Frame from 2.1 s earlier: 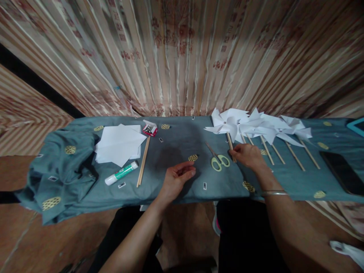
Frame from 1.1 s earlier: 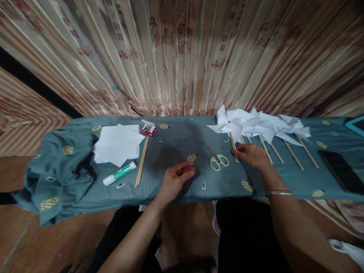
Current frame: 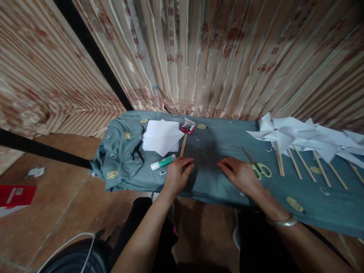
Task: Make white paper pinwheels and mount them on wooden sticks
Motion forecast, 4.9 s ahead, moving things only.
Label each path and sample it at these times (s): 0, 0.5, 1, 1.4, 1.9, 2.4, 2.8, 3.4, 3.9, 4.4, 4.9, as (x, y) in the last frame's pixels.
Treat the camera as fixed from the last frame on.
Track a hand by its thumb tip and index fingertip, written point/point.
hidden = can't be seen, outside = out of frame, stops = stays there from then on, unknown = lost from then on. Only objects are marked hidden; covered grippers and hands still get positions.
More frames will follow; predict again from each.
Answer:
square white paper sheet: (163, 136) (163, 136) (161, 138) (161, 137) (160, 137) (175, 137) (221, 156) (223, 171) (226, 165) (224, 163) (218, 161)
left hand: (193, 165)/(197, 162) (215, 186)/(220, 185) unknown
right hand: (221, 164)/(219, 167) (174, 186)/(171, 181) (169, 149)/(169, 149) (167, 150)/(170, 152) (163, 146)/(172, 151) (183, 133)/(189, 142) (247, 172)/(238, 166) (241, 190)/(233, 191) (242, 185)/(233, 183) (239, 166)/(243, 152) (227, 156)/(228, 146)

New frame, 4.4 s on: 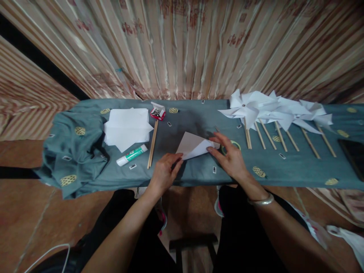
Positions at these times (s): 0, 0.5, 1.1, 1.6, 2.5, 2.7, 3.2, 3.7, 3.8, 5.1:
square white paper sheet: (195, 146) (190, 146) (188, 144) (189, 144) (193, 144) (193, 144) (191, 145) (192, 150) (192, 150) (199, 159)
left hand: (181, 161)/(184, 155) (179, 158)/(179, 144) (199, 176)/(196, 156) (200, 177)/(194, 156) (194, 177)/(194, 161) (183, 179)/(183, 166) (174, 173)/(175, 162) (173, 169)/(179, 159) (173, 168)/(179, 162) (185, 162)/(184, 156)
right hand: (208, 148)/(212, 133) (198, 140)/(199, 129) (197, 137)/(197, 128) (193, 141)/(196, 128) (214, 143)/(216, 128) (217, 142)/(218, 129) (204, 146)/(206, 134) (207, 149)/(204, 149) (208, 148)/(205, 150) (213, 152)/(211, 150)

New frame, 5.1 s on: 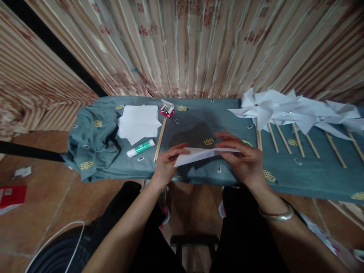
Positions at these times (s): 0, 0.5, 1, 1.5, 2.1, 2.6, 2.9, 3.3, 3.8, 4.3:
square white paper sheet: (202, 155) (194, 145) (194, 150) (193, 146) (191, 142) stops
left hand: (189, 158)/(189, 152) (179, 153)/(187, 148) (183, 162)/(187, 160) (180, 156)/(180, 142) (190, 159)/(197, 148) (197, 166)/(200, 151) stops
right hand: (218, 149)/(215, 147) (205, 157)/(199, 152) (207, 165)/(201, 164) (205, 150)/(202, 150) (203, 141)/(203, 141) (203, 141)/(203, 141) (204, 141)/(203, 141) (204, 142)/(203, 140) (202, 141)/(197, 135) (200, 142)/(194, 133)

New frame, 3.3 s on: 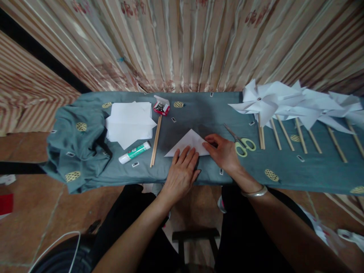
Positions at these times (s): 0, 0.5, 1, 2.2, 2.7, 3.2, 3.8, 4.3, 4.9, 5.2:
square white paper sheet: (191, 143) (191, 143) (189, 144) (192, 144) (193, 147) (193, 146) (197, 138) (197, 148) (197, 144) (195, 157)
green-handled scissors: (240, 142) (240, 142) (240, 142) (240, 142) (240, 142) (240, 142) (240, 142) (239, 142) (236, 142) (233, 136)
left hand: (199, 170)/(199, 154) (199, 170)/(199, 155) (199, 171)/(199, 154) (199, 171)/(198, 155) (179, 176)/(176, 158) (175, 174)/(172, 159) (178, 162)/(178, 144) (177, 162)/(187, 156) (176, 154)/(182, 151) (183, 149)/(184, 145)
right hand: (204, 143)/(203, 140) (202, 142)/(197, 135) (200, 143)/(193, 133) (203, 152)/(206, 136) (224, 153)/(224, 137) (222, 152)/(216, 142) (219, 152)/(215, 152) (243, 149)/(241, 141) (237, 146)/(237, 141) (235, 143)/(233, 132)

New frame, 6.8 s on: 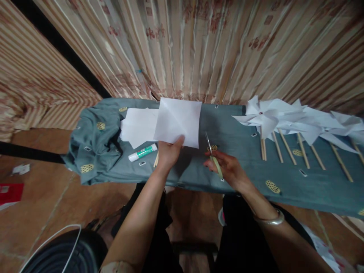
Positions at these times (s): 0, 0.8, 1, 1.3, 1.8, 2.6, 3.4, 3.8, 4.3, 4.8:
square white paper sheet: (179, 122) (183, 122) (187, 123) (187, 124) (188, 123) (188, 124) (187, 124) (185, 124) stops
green-handled scissors: (213, 155) (207, 163) (206, 163) (206, 163) (207, 163) (206, 164) (205, 162) stops
right hand: (205, 163)/(204, 157) (204, 172)/(201, 168) stops

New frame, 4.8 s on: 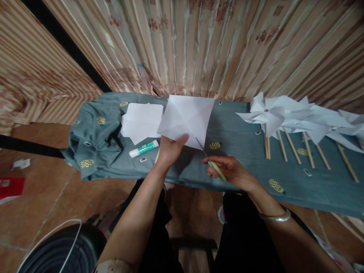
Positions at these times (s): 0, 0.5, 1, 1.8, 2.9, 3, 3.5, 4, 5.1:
square white paper sheet: (186, 121) (186, 120) (190, 123) (193, 124) (195, 125) (196, 126) (197, 126) (198, 127) (212, 139)
green-handled scissors: (208, 158) (207, 158) (208, 157) (209, 157) (208, 157) (209, 157) (209, 157) (210, 157) (244, 135)
left hand: (188, 134)/(182, 128) (188, 134)/(182, 127) (192, 137)/(184, 127) (194, 138)/(187, 128) (195, 141)/(187, 131) (196, 141)/(188, 131) (196, 142)/(189, 132) (197, 143)/(192, 137) (200, 145)/(201, 146)
right hand: (205, 170)/(201, 164) (205, 171)/(202, 164) (204, 173)/(201, 163) (205, 169)/(201, 162) (204, 169)/(202, 164) (204, 170)/(203, 164) (204, 170)/(203, 165) (204, 169)/(205, 167) (227, 145)/(232, 142)

